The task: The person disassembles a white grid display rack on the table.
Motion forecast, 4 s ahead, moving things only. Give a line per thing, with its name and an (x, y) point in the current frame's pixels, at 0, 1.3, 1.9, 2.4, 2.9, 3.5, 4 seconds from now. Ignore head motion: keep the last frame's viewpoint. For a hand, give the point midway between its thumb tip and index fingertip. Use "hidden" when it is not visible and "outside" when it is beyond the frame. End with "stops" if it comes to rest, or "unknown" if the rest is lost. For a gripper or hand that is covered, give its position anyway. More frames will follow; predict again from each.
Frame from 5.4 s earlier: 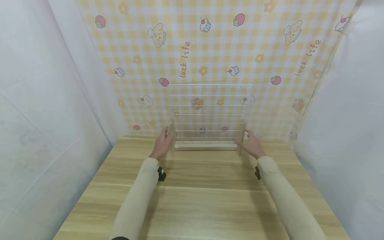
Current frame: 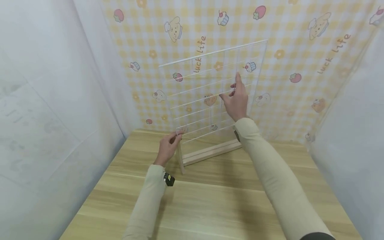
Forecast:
white wire grid panel: (213, 99) (240, 91) (251, 97) (257, 103) (256, 117) (253, 129) (255, 142)
right hand: (228, 82) (260, 76) (267, 83) (273, 90) (272, 101) (271, 112) (267, 121)

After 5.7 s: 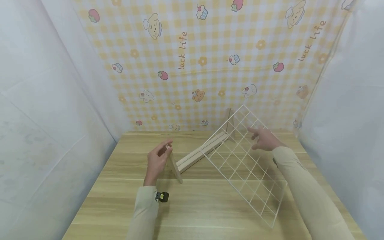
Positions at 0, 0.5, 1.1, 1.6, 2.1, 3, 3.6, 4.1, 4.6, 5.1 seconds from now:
left hand: (170, 145) (170, 148) (171, 151) (172, 156) (175, 160) (182, 165) (185, 166) (190, 167) stops
right hand: (248, 138) (247, 143) (245, 146) (243, 148) (240, 149) (238, 149) (234, 148) (233, 150) (232, 151) (235, 150)

